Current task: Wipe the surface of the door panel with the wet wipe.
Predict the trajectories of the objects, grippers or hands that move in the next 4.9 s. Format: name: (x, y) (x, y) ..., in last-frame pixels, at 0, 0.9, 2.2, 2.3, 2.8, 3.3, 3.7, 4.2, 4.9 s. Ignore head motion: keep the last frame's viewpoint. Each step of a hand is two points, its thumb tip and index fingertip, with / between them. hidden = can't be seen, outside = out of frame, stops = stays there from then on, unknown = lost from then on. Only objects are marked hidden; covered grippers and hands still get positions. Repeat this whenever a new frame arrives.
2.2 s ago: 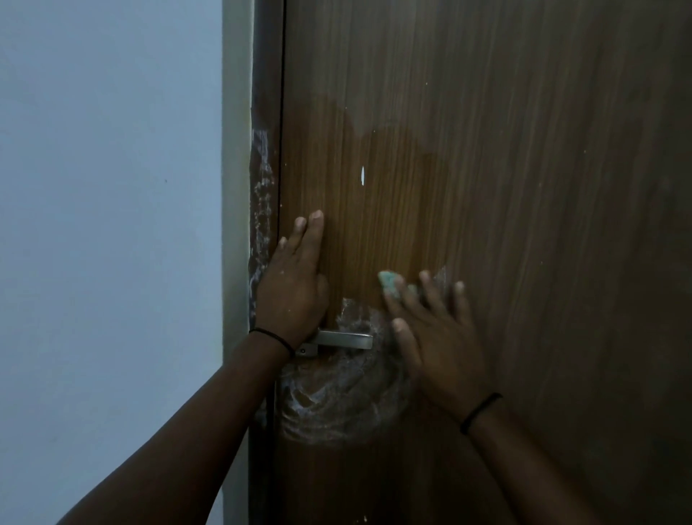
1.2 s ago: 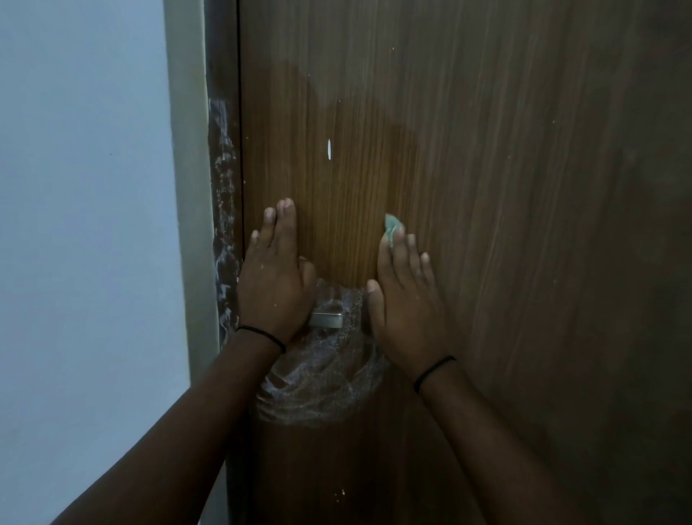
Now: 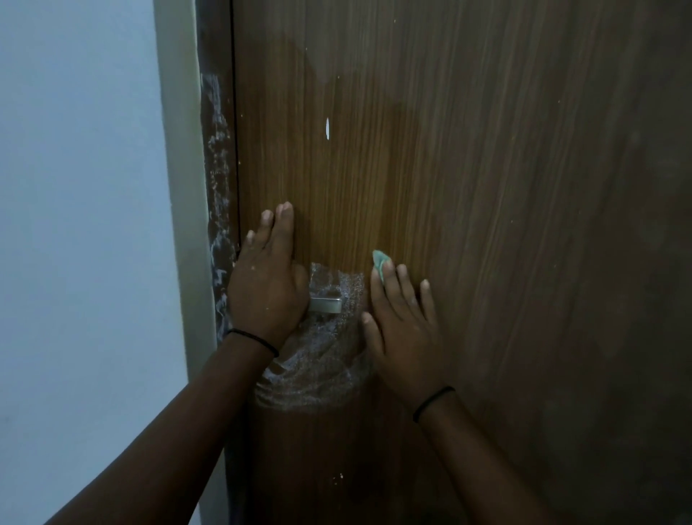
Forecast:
light green wet wipe: (381, 263) (378, 229) (393, 300) (396, 298) (410, 298) (382, 311) (383, 331) (384, 350) (372, 305)
left hand: (288, 260)/(282, 207) (376, 247)/(373, 227) (390, 309)/(386, 300) (397, 308)/(392, 300) (409, 306)/(406, 301) (380, 322)/(376, 311) (382, 342)/(380, 329) (384, 361)/(380, 347) (373, 318)/(368, 303)
right hand: (372, 309)/(379, 272) (399, 245)/(391, 230) (419, 214)/(423, 172) (421, 214)/(425, 172) (423, 215)/(426, 173) (425, 219)/(429, 179) (427, 223)/(430, 183) stops

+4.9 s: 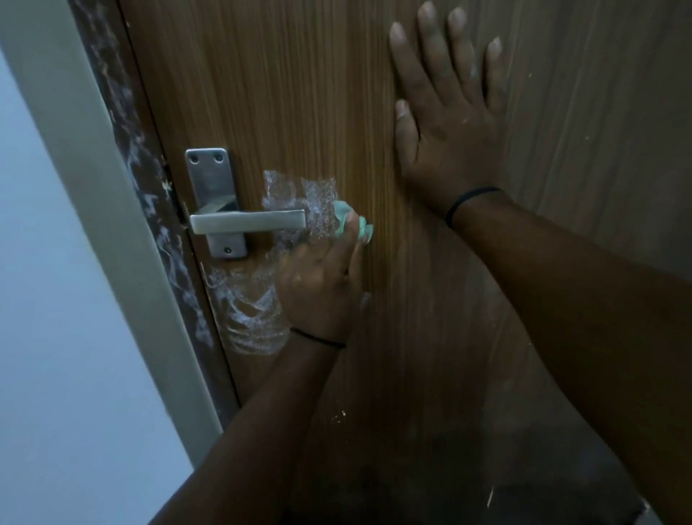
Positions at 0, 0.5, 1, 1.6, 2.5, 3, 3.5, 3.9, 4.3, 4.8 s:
light green wet wipe: (351, 221) (350, 220) (332, 198) (332, 178) (336, 242) (316, 225) (296, 207) (280, 156) (281, 159) (291, 174)
left hand: (355, 238)/(346, 219) (351, 235)/(339, 214) (336, 213)/(324, 194) (341, 198)/(323, 173) (344, 255)/(332, 238) unknown
right hand: (414, 93)/(414, 29) (407, 174)/(420, 117) (405, 204)/(418, 151) (406, 208)/(419, 154) stops

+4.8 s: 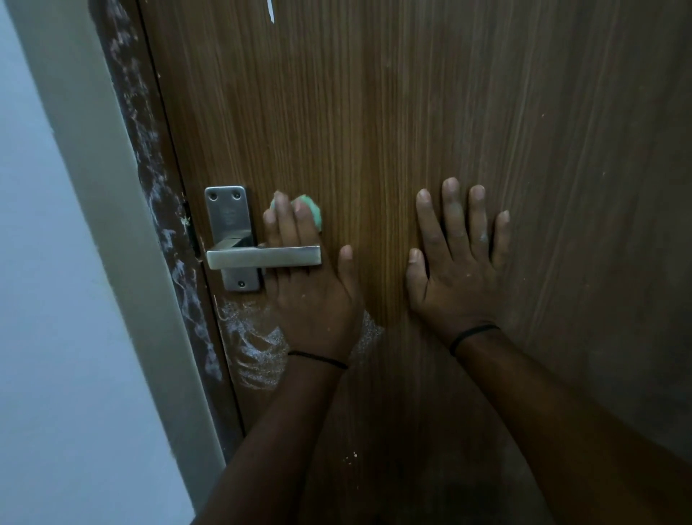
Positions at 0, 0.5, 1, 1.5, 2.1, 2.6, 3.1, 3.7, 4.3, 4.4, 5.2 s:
light green wet wipe: (306, 209) (312, 245) (302, 287) (319, 277) (330, 292) (366, 306) (377, 327) (322, 314) (339, 316) (328, 306) (297, 329)
left hand: (339, 243)/(291, 206) (346, 281)/(302, 243) (331, 313)/(286, 281) (352, 309)/(308, 271) (356, 327)/(320, 286) (389, 351)/(362, 305) (397, 375)/(376, 329) (356, 353)/(324, 311) (364, 357)/(333, 313) (359, 347)/(326, 304) (302, 346)/(299, 342)
right hand: (419, 246)/(433, 193) (419, 246)/(432, 194) (418, 247)/(432, 194) (418, 246)/(432, 194) (416, 249)/(431, 198) (417, 250)/(432, 199) (419, 251)/(433, 200) (418, 252)/(432, 199) (419, 258)/(431, 209) (419, 264)/(432, 216) (321, 346)/(312, 319)

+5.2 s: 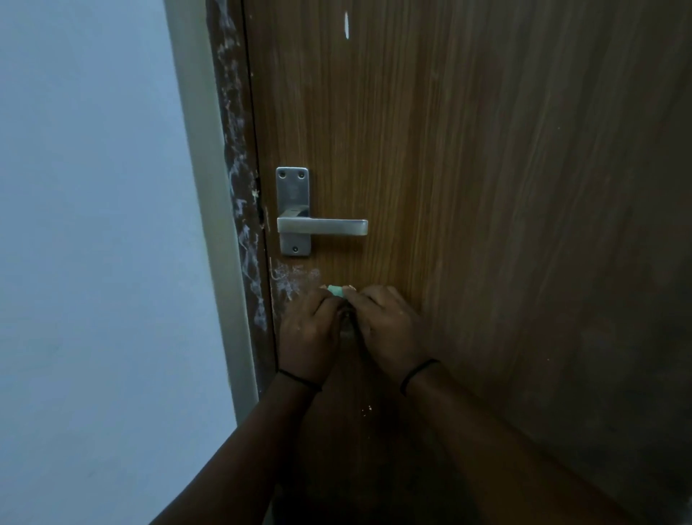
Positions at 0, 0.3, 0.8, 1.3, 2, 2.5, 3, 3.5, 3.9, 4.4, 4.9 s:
light green wet wipe: (336, 291) (354, 295) (345, 318) (371, 323) (340, 329) (352, 338) (348, 335) (335, 339) (319, 345) (308, 332) (291, 336)
left hand: (340, 305)/(337, 302) (354, 304)/(354, 302) (284, 324)/(285, 319) (302, 358)/(309, 369) (310, 353)/(308, 379) (308, 338)/(309, 368) (298, 345)/(300, 357) (290, 344)/(298, 358) (286, 350)/(295, 361) (279, 364)/(291, 365) (280, 368)/(295, 368)
right hand: (356, 306)/(349, 284) (365, 300)/(362, 300) (356, 316)/(358, 321) (383, 326)/(382, 325) (354, 328)/(356, 331) (365, 331)/(368, 338) (363, 334)/(361, 338) (349, 337)/(350, 341) (331, 341)/(332, 346) (314, 332)/(313, 329) (301, 331)/(296, 330)

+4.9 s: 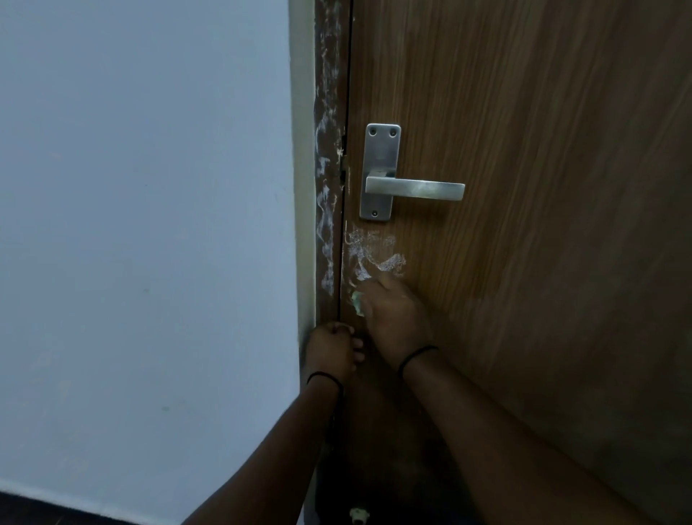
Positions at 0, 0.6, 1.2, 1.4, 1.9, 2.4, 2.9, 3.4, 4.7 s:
light green wet wipe: (358, 302) (376, 279) (384, 286) (352, 292) (342, 302) (354, 300) (377, 274) (347, 226) (369, 285)
left hand: (341, 333)/(356, 335) (363, 310)/(369, 323) (352, 313)/(361, 319) (349, 317)/(363, 321) (348, 322)/(363, 320) (344, 316)/(357, 320) (347, 291)/(358, 300) (345, 297)/(357, 301) (345, 306)/(356, 310)
right hand: (369, 298)/(364, 297) (380, 273)/(381, 281) (394, 279)/(389, 278) (362, 286)/(358, 291) (351, 300)/(348, 305) (358, 302)/(358, 304) (386, 270)/(379, 263) (370, 266)/(355, 230) (385, 307)/(376, 296)

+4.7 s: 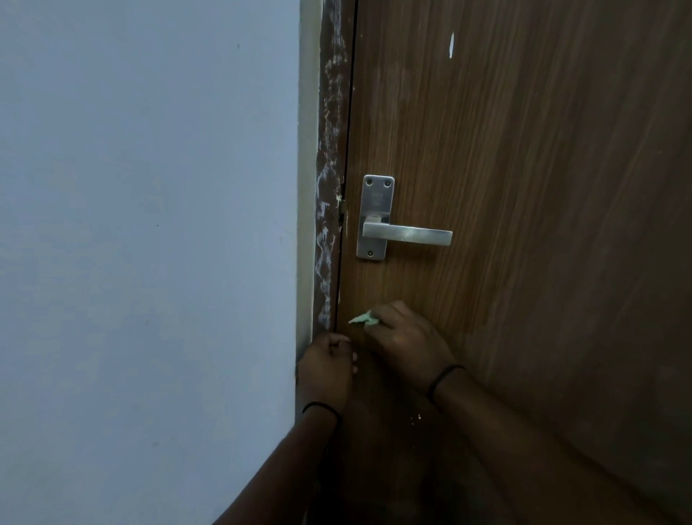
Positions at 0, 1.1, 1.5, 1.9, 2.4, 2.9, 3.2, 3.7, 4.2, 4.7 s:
light green wet wipe: (364, 319) (435, 351) (526, 248) (426, 346) (318, 312) (314, 299) (319, 277) (317, 272) (317, 234) (317, 192)
left hand: (341, 340)/(351, 343) (408, 324)/(408, 323) (421, 316)/(427, 318) (382, 334)/(389, 337) (333, 357)/(338, 359) (333, 356)/(339, 354) (340, 343)/(323, 315) (344, 321)/(312, 285) (348, 320)/(317, 283) (347, 311)/(311, 274)
right hand: (380, 341)/(371, 330) (437, 352)/(435, 350) (532, 251)/(530, 245) (430, 338)/(431, 341) (335, 319)/(327, 320) (333, 299)/(325, 306) (333, 278)/(329, 277) (326, 265)/(323, 267) (328, 244)/(319, 248) (349, 185)/(340, 199)

